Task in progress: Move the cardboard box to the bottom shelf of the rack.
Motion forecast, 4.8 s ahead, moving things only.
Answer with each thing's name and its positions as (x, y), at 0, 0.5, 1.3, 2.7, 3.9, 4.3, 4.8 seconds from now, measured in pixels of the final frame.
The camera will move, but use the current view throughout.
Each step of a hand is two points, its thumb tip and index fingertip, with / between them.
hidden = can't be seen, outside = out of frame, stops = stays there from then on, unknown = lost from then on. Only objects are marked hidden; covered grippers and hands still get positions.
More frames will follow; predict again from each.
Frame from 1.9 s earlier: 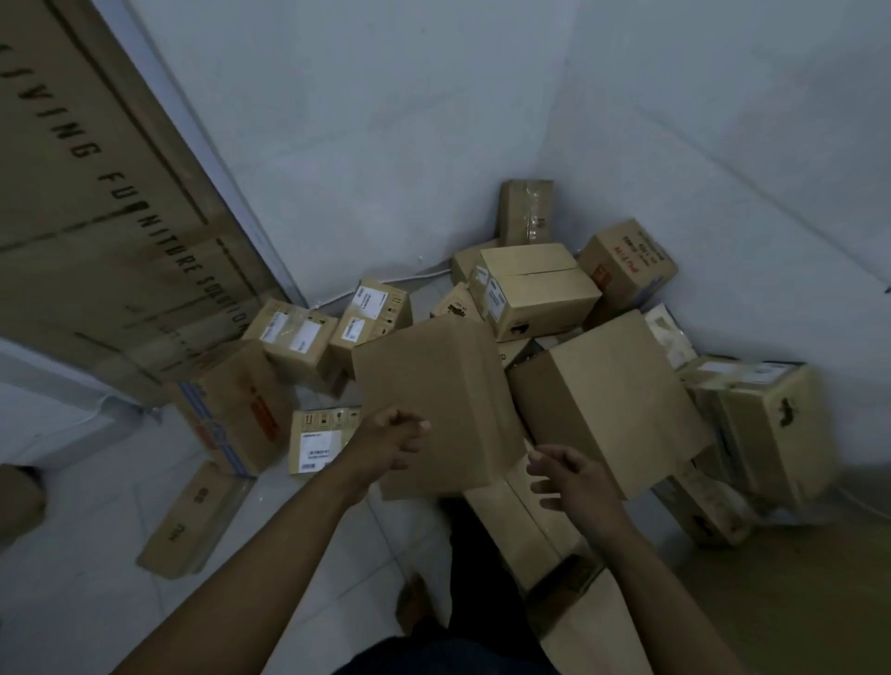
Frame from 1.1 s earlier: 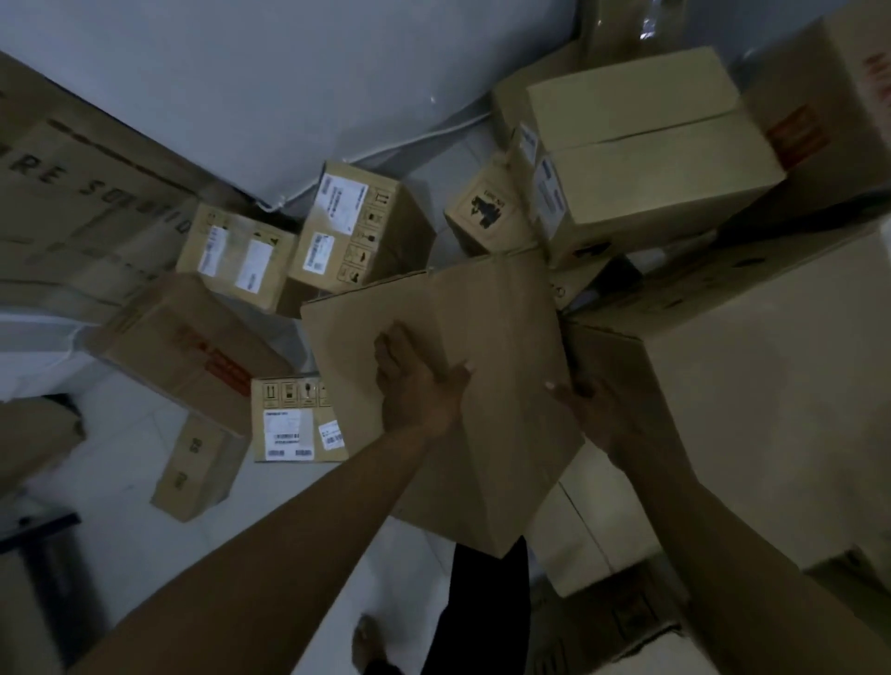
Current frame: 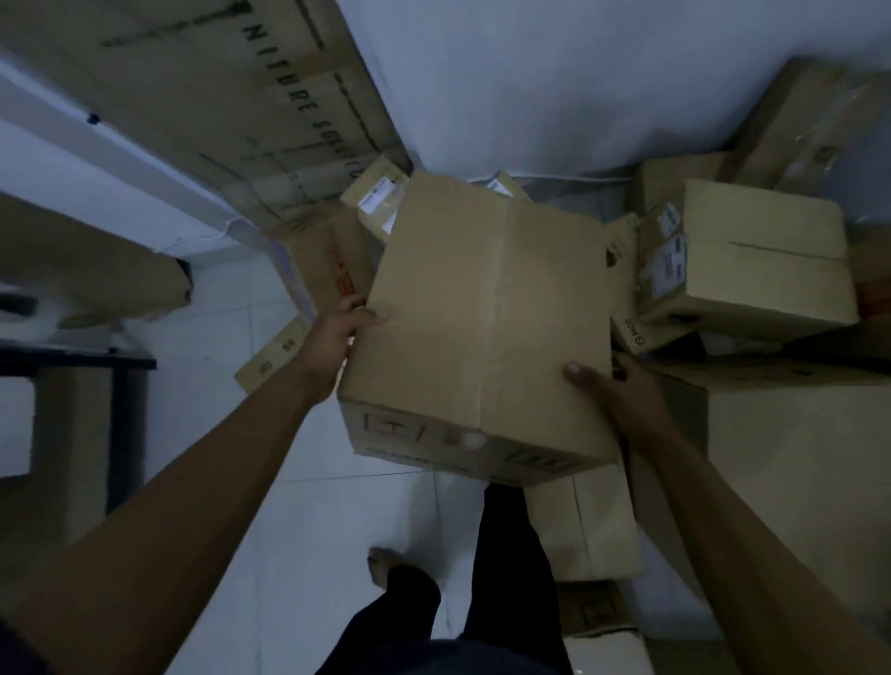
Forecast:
large taped cardboard box with handling symbols: (484, 331) (105, 474) outside outside outside outside outside
left hand: (385, 317)/(392, 299) outside outside outside outside outside outside
right hand: (567, 363)/(582, 351) (208, 468)/(246, 393) outside outside outside outside outside

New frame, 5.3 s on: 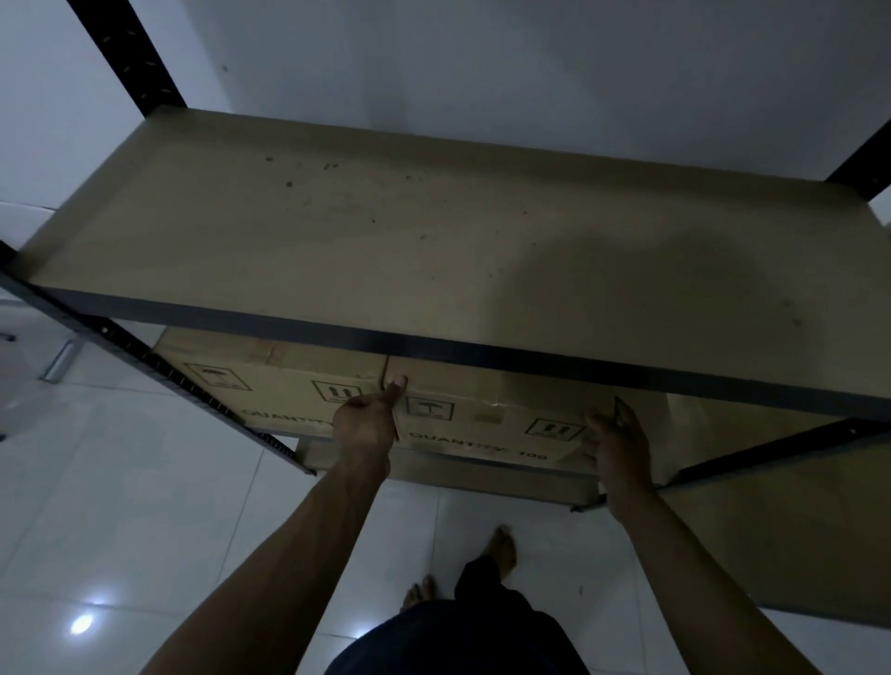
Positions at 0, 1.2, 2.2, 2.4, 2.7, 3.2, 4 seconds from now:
large taped cardboard box with handling symbols: (490, 418) (472, 406) stops
left hand: (405, 376)/(393, 399) (455, 568)/(464, 568) unknown
right hand: (587, 412)/(613, 395) (568, 627)/outside unknown

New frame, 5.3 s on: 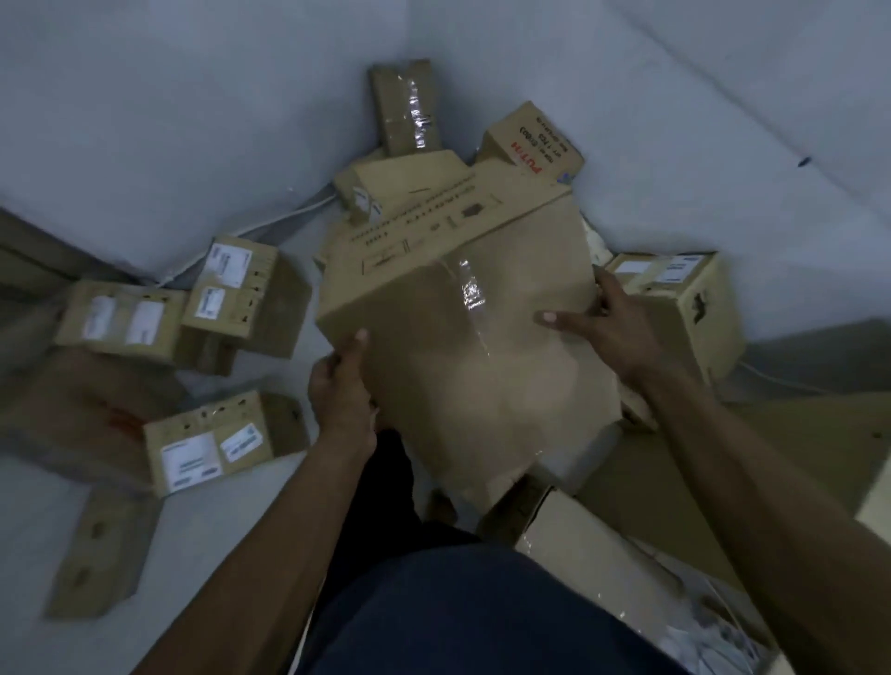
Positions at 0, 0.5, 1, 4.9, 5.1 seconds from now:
large cardboard box with shiny tape: (466, 327) (307, 539) outside outside outside
left hand: (364, 331)/(361, 339) (129, 654)/(71, 629) outside unknown
right hand: (541, 316)/(567, 271) (373, 509)/(392, 424) outside outside outside

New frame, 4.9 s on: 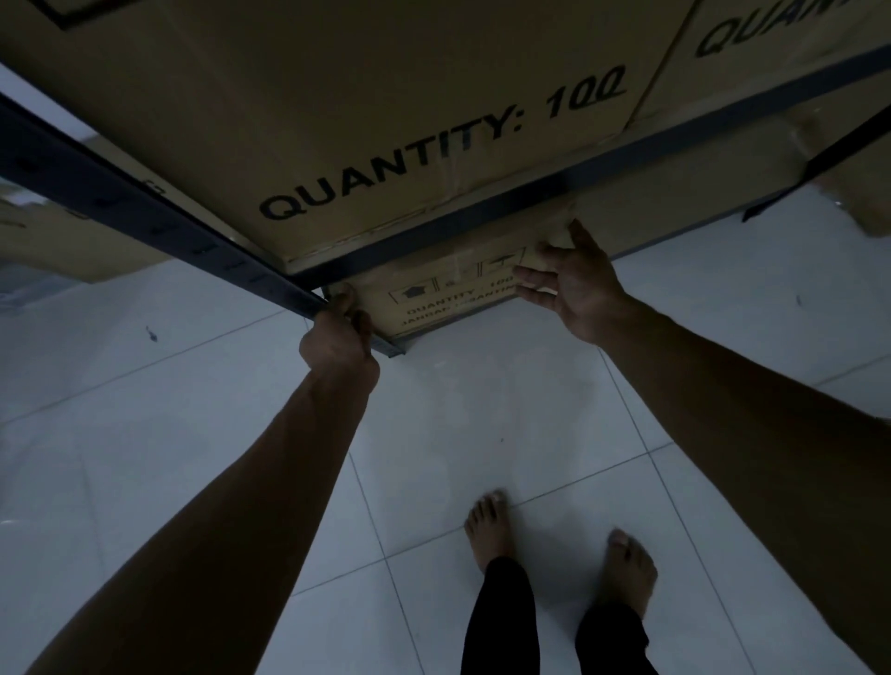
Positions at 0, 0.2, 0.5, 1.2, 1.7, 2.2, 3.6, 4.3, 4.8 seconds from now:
large creased cardboard box: hidden hidden hidden outside outside outside (790, 519) (684, 297) (653, 270)
right hand: (535, 251)/(568, 222) (532, 250)/(570, 222) (561, 283)/(585, 261) outside outside outside outside outside (882, 226)/outside

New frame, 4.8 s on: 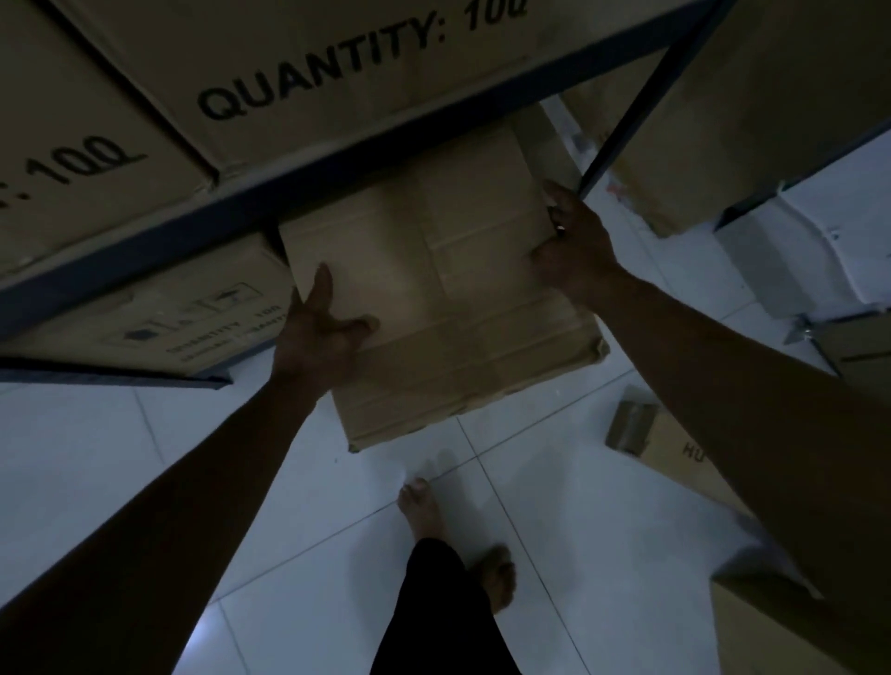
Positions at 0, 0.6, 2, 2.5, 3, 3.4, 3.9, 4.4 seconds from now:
large creased cardboard box: (439, 285) (437, 281) (403, 223) (399, 226) (399, 215) (411, 229) stops
small cardboard box with white labels: (780, 633) (780, 633) (780, 633) (780, 633) (780, 633) (780, 633) (780, 633) outside
left hand: (376, 317)/(322, 261) (373, 325)/(314, 268) (296, 238)/(312, 245) (297, 233)/(308, 239) (305, 233)/(327, 248) (574, 350)/(584, 352) outside outside
right hand: (532, 251)/(541, 179) (556, 320)/(579, 318) unknown

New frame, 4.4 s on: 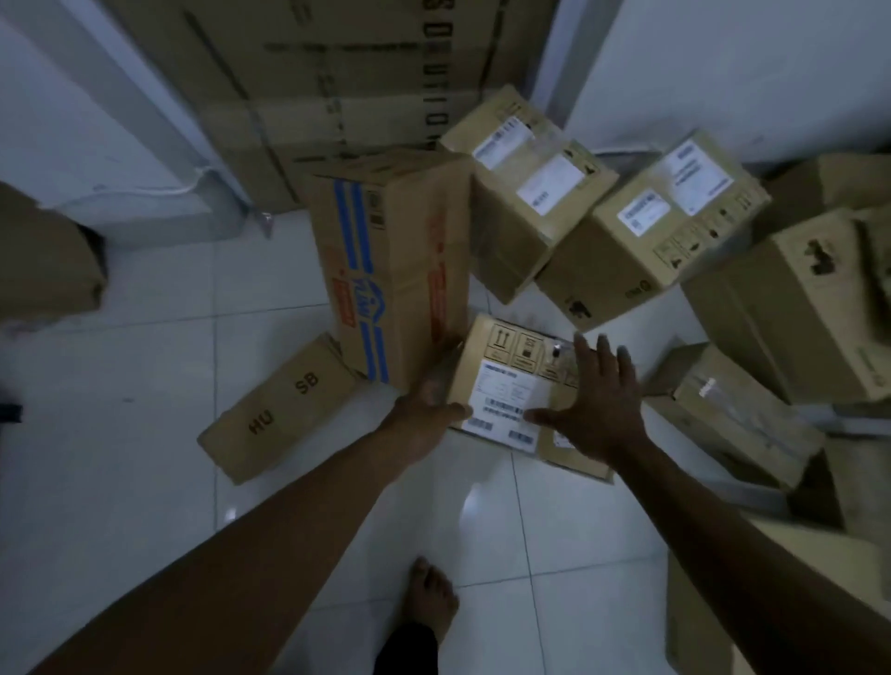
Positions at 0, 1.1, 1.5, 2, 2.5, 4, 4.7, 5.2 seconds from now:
small cardboard box with white labels: (536, 397) outside hidden hidden hidden hidden outside outside
right hand: (526, 414)/(579, 337) outside unknown

